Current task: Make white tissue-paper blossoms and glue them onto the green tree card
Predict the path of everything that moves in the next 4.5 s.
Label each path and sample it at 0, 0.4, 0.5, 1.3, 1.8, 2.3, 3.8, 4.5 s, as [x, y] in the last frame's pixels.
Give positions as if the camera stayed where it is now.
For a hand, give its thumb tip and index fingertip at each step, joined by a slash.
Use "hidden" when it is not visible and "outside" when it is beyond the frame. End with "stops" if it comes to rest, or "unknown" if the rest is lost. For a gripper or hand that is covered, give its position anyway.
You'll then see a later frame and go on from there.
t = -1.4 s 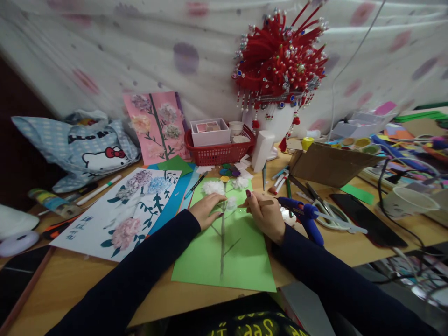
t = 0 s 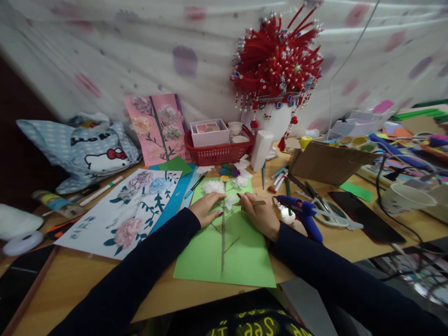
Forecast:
pointed wooden stick: [251, 203] [263, 203] [264, 205] [264, 202] [263, 202] [270, 212] [255, 200] [270, 204]
white tissue-paper piece: hidden hidden hidden hidden [124, 184] [233, 220] [231, 202] hidden
left hand: [221, 212]/[227, 199] [215, 207]/[223, 195] [195, 193]/[204, 184] [127, 205]/[130, 200] [126, 189]/[128, 190] [228, 211]/[229, 215] [223, 218]/[220, 199] [206, 212]/[211, 200]
right hand: [241, 195]/[242, 208] [258, 192]/[250, 207] [257, 194]/[251, 209] [255, 190]/[250, 204] [255, 190]/[250, 205] [268, 198]/[252, 215] [247, 191]/[243, 204] [266, 191]/[253, 204]

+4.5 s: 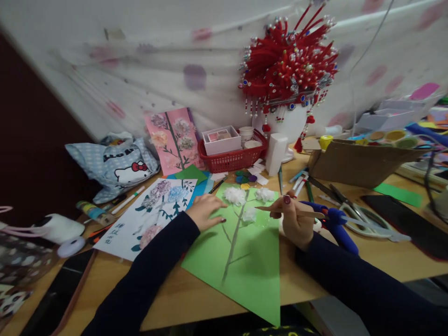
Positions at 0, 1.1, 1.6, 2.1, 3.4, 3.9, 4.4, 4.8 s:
green tree card: [237, 245] [237, 236] [228, 218] [216, 227] [221, 236] stops
pointed wooden stick: [290, 212] [264, 259] [263, 257] [277, 245] [269, 208] stops
white tissue-paper piece: hidden hidden hidden [173, 196] [251, 214] [247, 213] stops
left hand: [223, 219]/[227, 208] [161, 208]/[163, 207] [158, 207]/[161, 208] [172, 199]/[175, 195] [232, 224]/[235, 205] [228, 233]/[227, 208] stops
right hand: [284, 198]/[271, 211] [278, 287]/[254, 276] [262, 260]/[244, 235] [264, 232]/[237, 222] [264, 193]/[259, 212] [262, 192]/[257, 213] stops

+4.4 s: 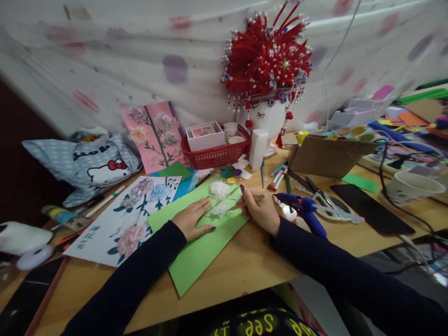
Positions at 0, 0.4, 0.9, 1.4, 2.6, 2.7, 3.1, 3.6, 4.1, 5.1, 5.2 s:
pointed wooden stick: [248, 203] [247, 203] [254, 199] [248, 203] [247, 203] [248, 202] [260, 202] [259, 200] [258, 201] [259, 213] [258, 217]
white tissue-paper piece: hidden hidden hidden hidden hidden hidden hidden hidden hidden [193, 226] [210, 236]
right hand: [241, 188]/[238, 207] [240, 188]/[238, 206] [252, 182]/[245, 202] [243, 188]/[239, 207] [242, 188]/[238, 207] [244, 186]/[239, 206] [260, 183]/[249, 203] [255, 184]/[248, 202] [251, 185]/[248, 203] [260, 200]/[249, 215] [260, 204]/[249, 221]

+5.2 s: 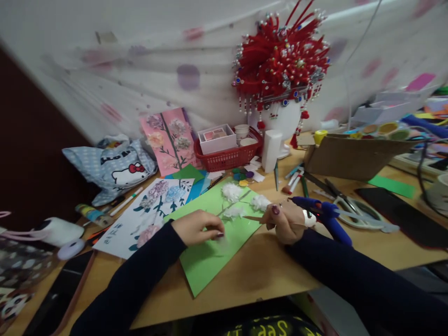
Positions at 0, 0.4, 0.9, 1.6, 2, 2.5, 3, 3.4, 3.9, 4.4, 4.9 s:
pointed wooden stick: [273, 221] [255, 228] [251, 224] [244, 244] [243, 241] [265, 208] [265, 213] [262, 215] stops
white tissue-paper piece: [223, 239] [235, 222] [230, 218] hidden hidden hidden hidden hidden hidden hidden hidden
left hand: [219, 230]/[220, 235] [229, 217]/[231, 220] [215, 215]/[222, 202] [215, 216]/[223, 208] [215, 217]/[223, 209] [215, 216]/[222, 208] [130, 214]/[133, 212] [143, 218]/[146, 216] [142, 220]/[143, 218] [141, 223]/[145, 222] [135, 212]/[137, 210]
right hand: [274, 208]/[263, 225] [250, 219]/[247, 231] [248, 216]/[246, 227] [229, 236]/[241, 241] [229, 233]/[239, 238] [266, 191]/[258, 210] [259, 195]/[256, 213] [254, 198]/[254, 217] [254, 200]/[254, 219] [256, 201]/[255, 220] [258, 201]/[255, 218]

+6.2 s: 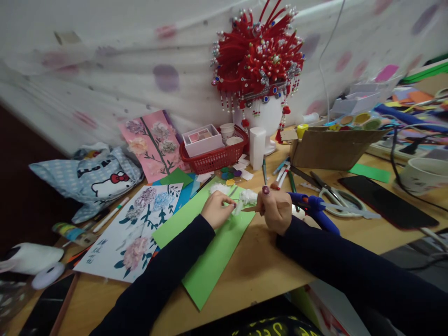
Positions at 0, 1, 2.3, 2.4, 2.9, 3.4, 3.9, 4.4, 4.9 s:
pointed wooden stick: [260, 208] [251, 211] [256, 209] [259, 210] [259, 212] [256, 213] [257, 213] [257, 213] [258, 208]
white tissue-paper piece: [237, 208] [229, 213] hidden hidden hidden hidden hidden hidden hidden
left hand: [233, 206]/[234, 206] [222, 210]/[224, 211] [207, 217]/[217, 211] [199, 214]/[207, 211] [108, 237]/[114, 234] [137, 228]/[134, 230] [126, 227]/[130, 226] [139, 220]/[140, 221] [157, 219]/[156, 217]
right hand: [266, 189]/[260, 215] [249, 195]/[247, 216] [257, 194]/[254, 215] [261, 194]/[256, 216] [256, 197]/[256, 217] [252, 200]/[254, 216] [252, 198]/[254, 216] [252, 198]/[254, 216] [262, 193]/[253, 210]

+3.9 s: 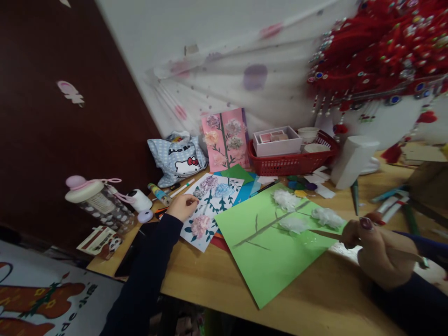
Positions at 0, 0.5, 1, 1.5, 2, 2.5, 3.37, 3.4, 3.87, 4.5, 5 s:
pointed wooden stick: [361, 244] [360, 243] [362, 238] [348, 252] [334, 254] [327, 252] [342, 239] [342, 239] [332, 242] [327, 245] [364, 246]
white tissue-paper piece: hidden hidden [228, 204] [297, 245] [303, 243] [298, 238] [296, 237] [296, 237] hidden hidden hidden
left hand: [196, 202]/[198, 203] [205, 200]/[204, 202] [229, 205]/[225, 204] [292, 238]/[291, 238] [266, 219]/[279, 218] [264, 222]/[271, 211] [264, 222]/[272, 212] [264, 222]/[272, 212] [263, 224]/[272, 212] [262, 222]/[272, 212] [243, 197]/[249, 194]
right hand: [362, 222]/[348, 245] [361, 223]/[348, 246] [378, 221]/[346, 237] [369, 237]/[343, 256] [330, 240]/[320, 249] [313, 239]/[314, 251] [349, 222]/[328, 240] [348, 223]/[327, 241] [330, 228]/[320, 242] [327, 232]/[320, 247] [373, 227]/[342, 245]

